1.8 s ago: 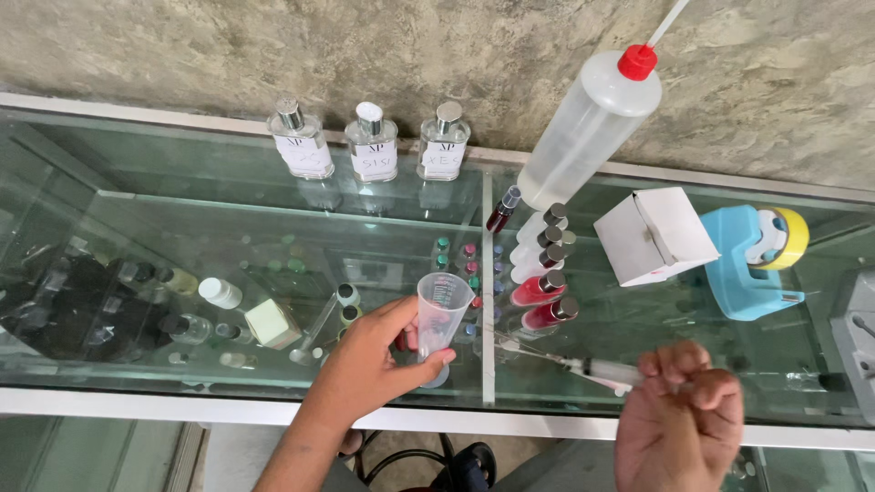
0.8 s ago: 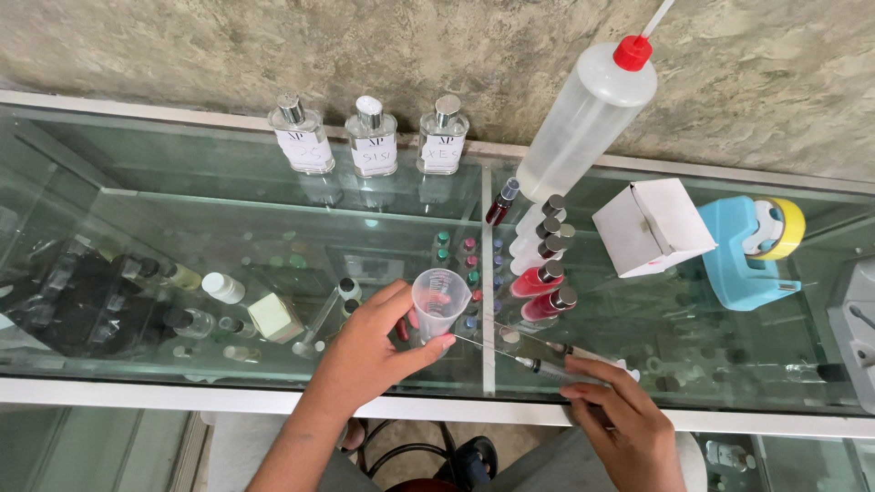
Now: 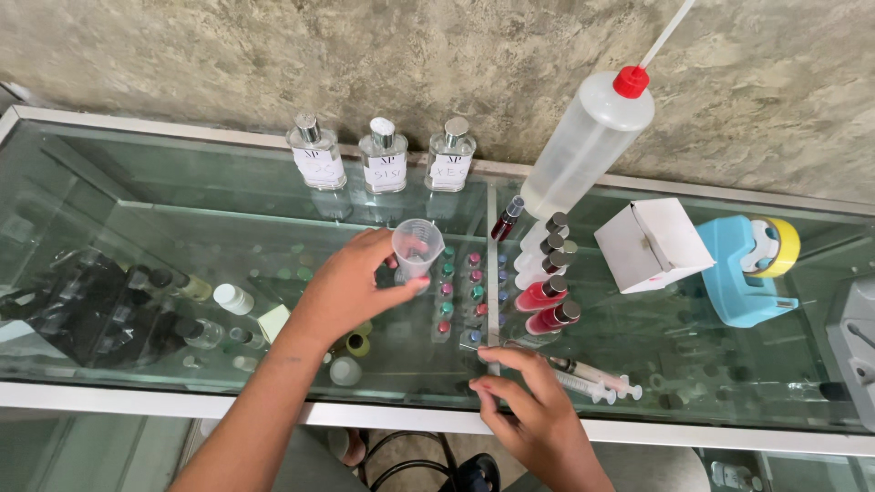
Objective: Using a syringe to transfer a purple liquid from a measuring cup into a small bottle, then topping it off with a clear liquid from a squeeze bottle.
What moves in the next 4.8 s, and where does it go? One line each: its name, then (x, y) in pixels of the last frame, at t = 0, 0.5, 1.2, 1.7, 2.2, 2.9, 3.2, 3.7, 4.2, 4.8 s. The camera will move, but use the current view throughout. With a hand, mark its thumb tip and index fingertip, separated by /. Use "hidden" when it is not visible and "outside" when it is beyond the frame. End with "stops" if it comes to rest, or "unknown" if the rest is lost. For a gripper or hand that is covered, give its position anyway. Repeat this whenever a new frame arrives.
clear plastic measuring cup: (416, 253) (408, 239) (405, 232) (405, 232) (409, 232) (409, 232) (410, 230) (405, 226) stops
small frosted bottle: (532, 275) (532, 275) (532, 275) (532, 275) (532, 273) (514, 275) (489, 276) (437, 303) (407, 324) (404, 327)
silver spray cap with dip tube: (555, 261) (555, 261) (555, 261) (555, 261) (555, 260) (530, 265) (506, 265) (437, 294) (408, 315) (407, 318)
left hand: (421, 286)/(424, 257) (415, 275)/(414, 251) (413, 278)/(398, 255) (409, 275)/(397, 254) (414, 270)/(405, 257) (418, 271)/(405, 258) (415, 267)/(402, 255) (405, 264)/(409, 238) (405, 266)/(405, 238) (357, 280)/(357, 257)
right hand: (483, 389)/(479, 385) (491, 382)/(488, 377) (540, 261)/(569, 262) (537, 266)/(557, 261) (539, 265)/(555, 263) (525, 262)/(538, 258) (499, 266)/(513, 257) (431, 295)/(444, 284) (390, 331)/(420, 304) (400, 338)/(400, 303)

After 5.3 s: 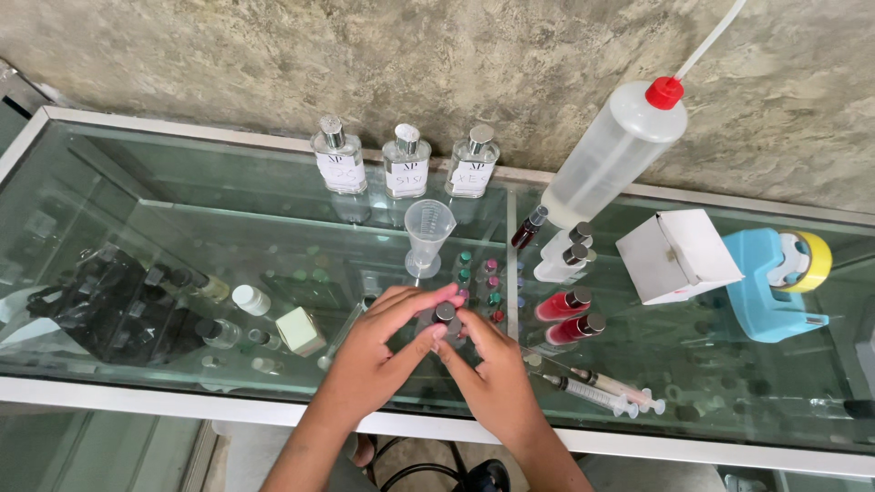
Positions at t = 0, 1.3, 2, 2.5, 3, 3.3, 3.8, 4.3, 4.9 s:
clear plastic measuring cup: (427, 238) (427, 238) (427, 238) (427, 238) (427, 238) (426, 236) (410, 209) stops
small frosted bottle: (435, 325) (461, 309) (464, 308) (463, 307) (465, 308) (462, 306) (453, 259) (454, 248) (459, 242)
silver spray cap with dip tube: (444, 313) (421, 299) (368, 303) stops
left hand: (442, 327)/(459, 290) (434, 308)/(426, 287) (374, 315)/(371, 300) (345, 331)/(330, 334) (363, 234)/(361, 216) (425, 274)/(418, 208) (412, 237)/(407, 200) (409, 234)/(417, 185) (406, 235)/(409, 189)
right hand: (439, 343)/(443, 317) (457, 325)/(457, 291) (462, 323)/(463, 288) (462, 323)/(461, 291) (463, 324)/(464, 288) (461, 323)/(466, 289) (448, 273)/(458, 238) (450, 260)/(463, 230) (453, 257)/(470, 227)

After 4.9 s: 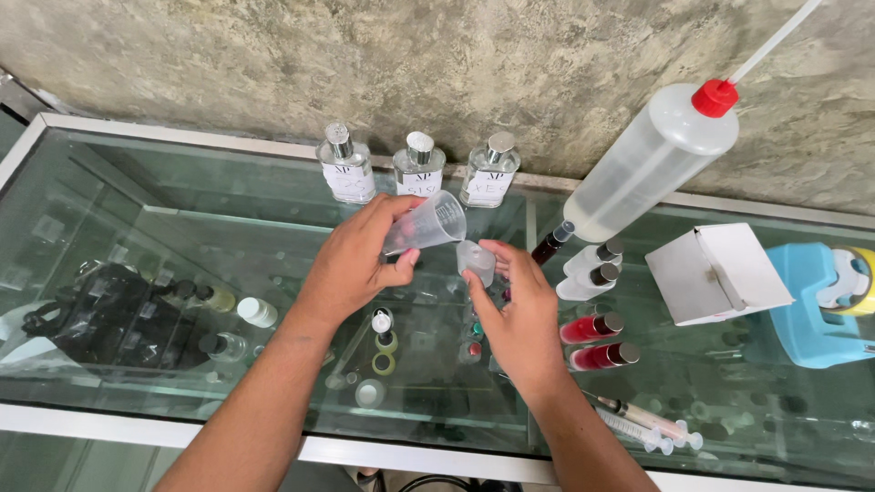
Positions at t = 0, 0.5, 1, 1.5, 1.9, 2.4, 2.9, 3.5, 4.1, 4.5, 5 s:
left hand: (418, 255)/(421, 204) (427, 251)/(431, 207) (427, 252)/(435, 210) stops

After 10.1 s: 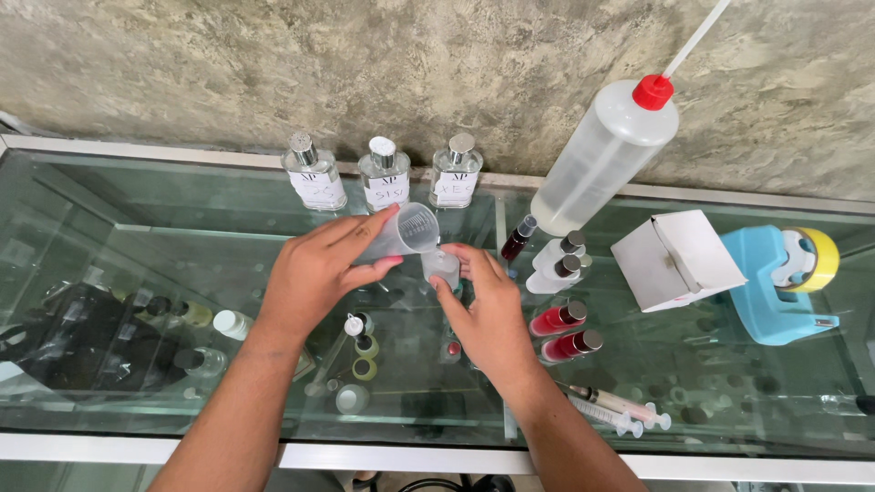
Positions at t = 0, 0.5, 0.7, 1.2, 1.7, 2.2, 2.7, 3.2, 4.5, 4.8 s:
clear plastic measuring cup: (402, 234) (393, 234) (391, 238) (399, 257) (412, 271) (483, 213) (509, 184) stops
small frosted bottle: (440, 268) (439, 271) (437, 276) (415, 335) (407, 368) stops
left hand: (391, 256)/(395, 214) (392, 265)/(383, 225) (397, 267)/(387, 227) (404, 290)/(401, 253) (412, 304)/(417, 274) (478, 241)/(482, 210) (510, 210)/(502, 175) (501, 216)/(498, 204) (362, 380)/(363, 389) (347, 367)/(345, 387)
right hand: (435, 280)/(446, 248) (432, 286)/(444, 252) (430, 293)/(443, 258) (411, 352)/(416, 320) (405, 387)/(404, 351) (408, 387)/(407, 355) (408, 387)/(408, 350) (408, 387)/(410, 352) (411, 387)/(403, 349) (440, 381)/(431, 340)

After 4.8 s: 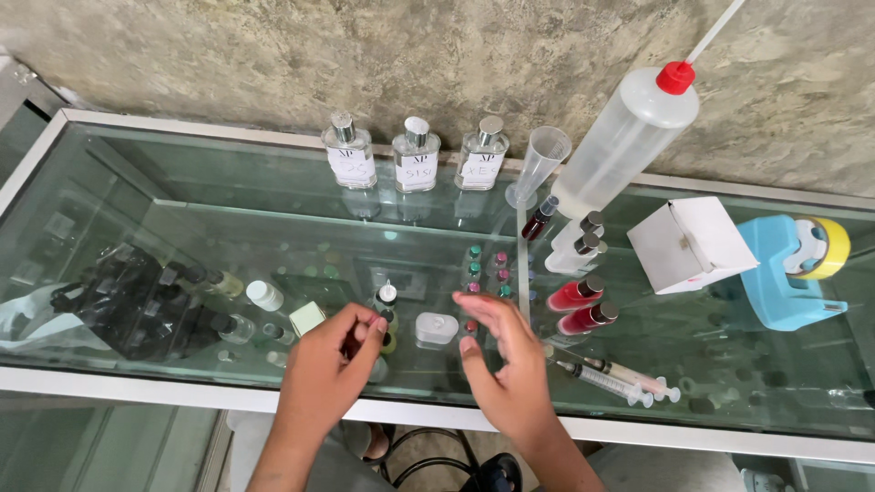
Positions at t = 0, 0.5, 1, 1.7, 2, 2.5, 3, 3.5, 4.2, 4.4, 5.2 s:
slim dark purple spray vial: (539, 219) (539, 219) (525, 236) (486, 289) (483, 288) (478, 290) (487, 286) (492, 291) (500, 284) stops
left hand: (380, 326)/(377, 345) (382, 332)/(381, 342) (378, 329)/(376, 348) (368, 323)/(376, 344) (367, 325)/(378, 343) (466, 313)/(464, 294) (491, 293)/(510, 274) (494, 300)/(512, 273) (511, 296)/(514, 268) stops
right hand: (468, 339)/(461, 301) (558, 209)/(551, 192) (533, 232)/(526, 219) (497, 287)/(486, 273) (478, 300)/(481, 256) (471, 313)/(478, 274) (476, 307)/(479, 292) (484, 312)/(482, 293) (497, 302)/(495, 275) (501, 302)/(495, 282) (484, 305)/(489, 286)

